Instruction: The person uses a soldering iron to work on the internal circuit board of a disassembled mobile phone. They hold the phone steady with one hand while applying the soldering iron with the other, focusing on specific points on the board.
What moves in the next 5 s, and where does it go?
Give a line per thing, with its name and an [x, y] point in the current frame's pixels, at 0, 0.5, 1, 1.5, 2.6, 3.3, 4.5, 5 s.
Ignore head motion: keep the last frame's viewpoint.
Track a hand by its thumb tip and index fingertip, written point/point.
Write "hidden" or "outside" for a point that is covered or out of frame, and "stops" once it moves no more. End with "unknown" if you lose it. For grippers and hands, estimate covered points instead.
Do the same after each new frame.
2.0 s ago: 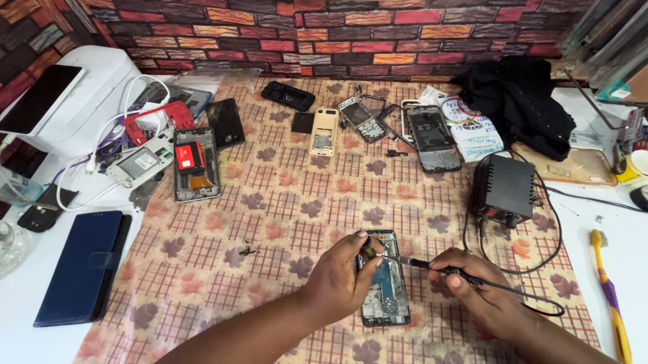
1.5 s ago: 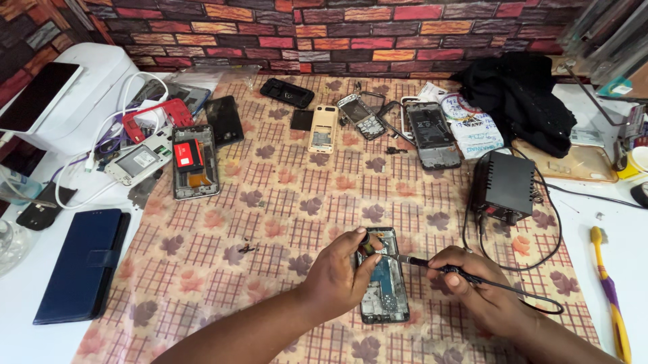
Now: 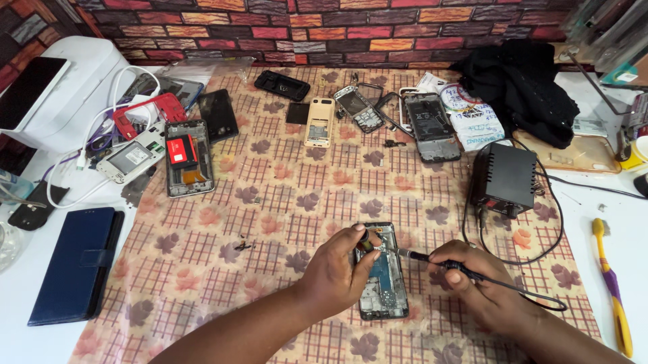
black corded soldering iron: [423, 257] [424, 256] [419, 261] [414, 267] [428, 250] [426, 252] [412, 270] [430, 243]
right hand: [450, 273]/[435, 263] [454, 268]/[435, 261] [444, 282]/[433, 267] [431, 294]/[424, 277] [459, 255]/[440, 250] [456, 259]/[440, 252] [428, 308]/[425, 284] [466, 244]/[446, 240]

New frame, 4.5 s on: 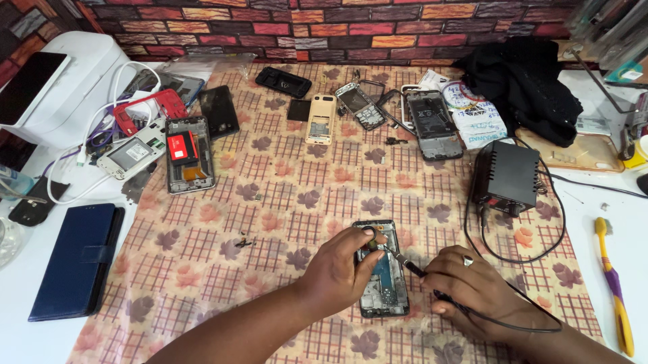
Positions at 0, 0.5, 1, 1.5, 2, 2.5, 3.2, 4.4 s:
black corded soldering iron: [414, 268] [432, 240] [430, 245] [426, 254] [414, 267] [431, 241] [426, 249] [429, 244]
right hand: [431, 306]/[427, 282] [469, 242]/[448, 238] [464, 247]/[444, 242] [451, 267]/[438, 259] [432, 303]/[431, 284] [465, 243]/[445, 237] [455, 259]/[439, 251] [461, 251]/[443, 244]

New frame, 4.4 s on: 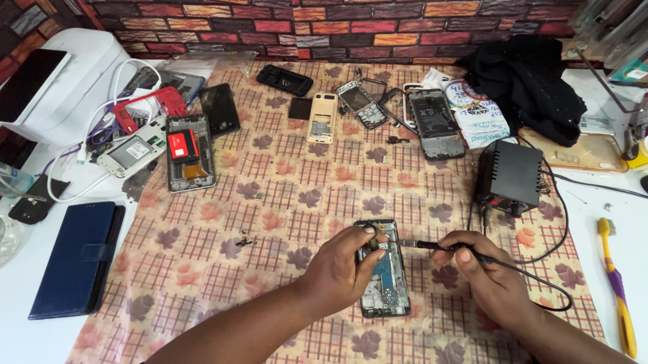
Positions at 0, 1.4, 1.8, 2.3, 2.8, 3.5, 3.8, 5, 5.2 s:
black corded soldering iron: [430, 245] [426, 253] [419, 262] [432, 247] [430, 250] [421, 261] [418, 263] [430, 251] [427, 255]
right hand: [463, 252]/[444, 244] [450, 269]/[437, 260] [437, 290]/[433, 272] [461, 261]/[448, 252] [458, 261]/[444, 252] [437, 288]/[433, 271] [437, 295]/[433, 275] [457, 262]/[443, 255] [449, 274]/[437, 264]

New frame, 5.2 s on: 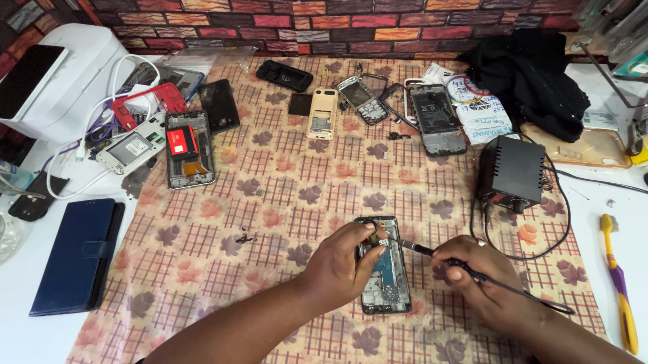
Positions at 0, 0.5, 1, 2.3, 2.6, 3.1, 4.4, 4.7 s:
black corded soldering iron: [427, 251] [433, 248] [432, 247] [415, 266] [418, 262] [431, 244] stops
right hand: [449, 269]/[438, 260] [464, 261]/[447, 252] [467, 253]/[448, 245] [426, 306]/[426, 283] [434, 295]/[430, 274] [467, 249]/[447, 243] [462, 255]/[445, 247] [462, 255]/[445, 246]

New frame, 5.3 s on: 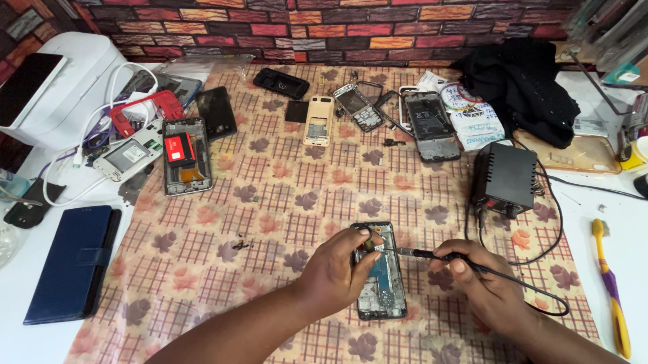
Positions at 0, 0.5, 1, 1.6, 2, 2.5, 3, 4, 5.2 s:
right hand: [456, 263]/[440, 253] [456, 264]/[440, 254] [455, 264]/[441, 253] [456, 263]/[441, 253] [456, 263]/[441, 253] [457, 263]/[441, 254] [455, 265]/[440, 255] [447, 278]/[434, 266] [439, 287]/[430, 273]

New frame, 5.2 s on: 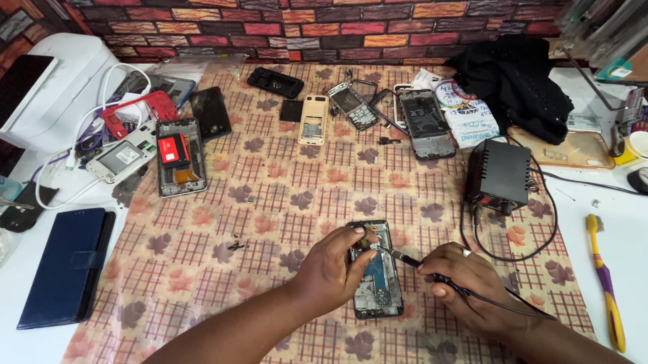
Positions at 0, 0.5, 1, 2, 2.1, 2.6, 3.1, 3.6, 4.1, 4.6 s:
right hand: [433, 285]/[425, 271] [432, 285]/[425, 271] [432, 283]/[424, 268] [448, 265]/[433, 256] [447, 265]/[433, 256] [446, 266]/[431, 258] [439, 270]/[427, 262] [446, 263]/[431, 257] [449, 262]/[432, 254] [426, 298]/[422, 276]

